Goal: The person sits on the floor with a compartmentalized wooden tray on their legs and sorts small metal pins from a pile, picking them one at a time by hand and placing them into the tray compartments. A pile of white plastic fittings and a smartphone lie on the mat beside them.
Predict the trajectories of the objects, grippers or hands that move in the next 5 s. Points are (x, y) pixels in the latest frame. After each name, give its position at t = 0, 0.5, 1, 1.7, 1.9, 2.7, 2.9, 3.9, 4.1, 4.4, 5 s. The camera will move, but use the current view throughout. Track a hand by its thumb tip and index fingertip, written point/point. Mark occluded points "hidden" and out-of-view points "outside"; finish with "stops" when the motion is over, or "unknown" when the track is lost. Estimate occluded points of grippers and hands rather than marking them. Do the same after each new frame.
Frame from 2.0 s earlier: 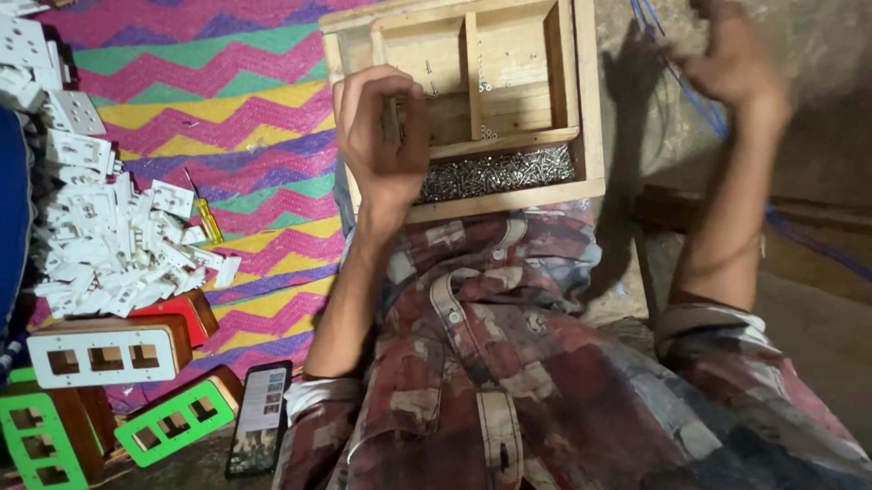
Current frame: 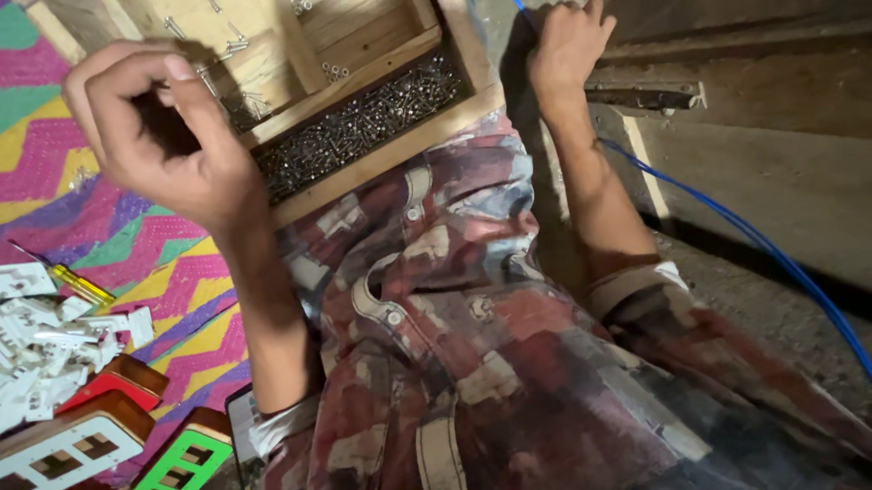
blue cable: (702, 199) (666, 194) (592, 185) hidden hidden hidden hidden hidden hidden hidden hidden
small bunch of metal pins: hidden hidden hidden hidden hidden hidden (429, 105) outside outside outside (449, 9)
left hand: (174, 64)/(182, 70) (210, 49)/(199, 54) (205, 47)/(195, 54) (231, 41)/(207, 42) (229, 36)/(206, 39) (155, 27)/(76, 19) (166, 31)/outside (557, 343)/(575, 338) (563, 394)/(585, 388) (544, 397)/(566, 390) (394, 129)/(390, 89)

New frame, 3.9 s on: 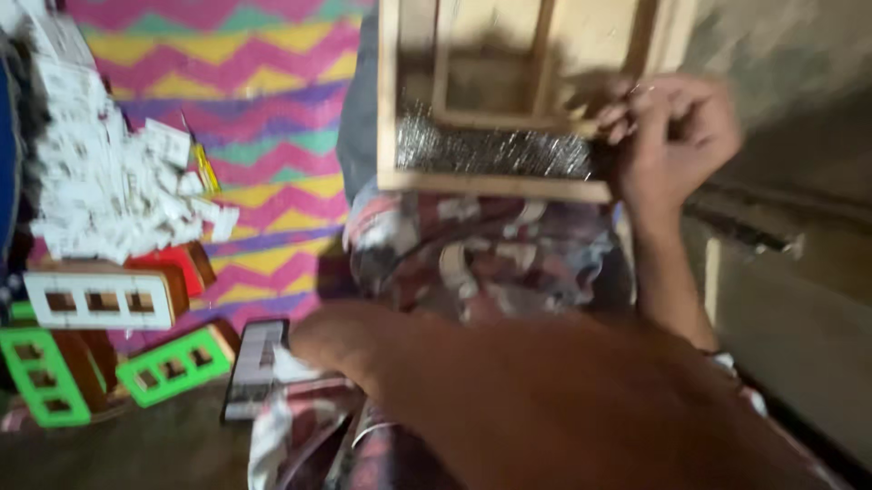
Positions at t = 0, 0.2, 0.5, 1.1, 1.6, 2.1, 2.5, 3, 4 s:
small bunch of metal pins: (632, 93) (637, 85) (628, 87) (609, 91) (547, 59) (546, 53) (543, 51) (545, 52) hidden
left hand: (586, 399)/(608, 399) (571, 448)/(597, 451) (555, 442)/(581, 442) (541, 158)/(560, 126) (517, 70)/(535, 45) (488, 76)/(522, 46) (487, 64)/(511, 46) (493, 60)/(512, 45) (612, 6)/outside
right hand: (648, 86)/(640, 93) (653, 85)/(649, 81) (651, 86)/(649, 101) (632, 84)/(621, 79) (560, 57)/(563, 47) (560, 51)/(564, 30) (560, 56)/(553, 36) (551, 55)/(550, 33) (604, 22)/(596, 13)

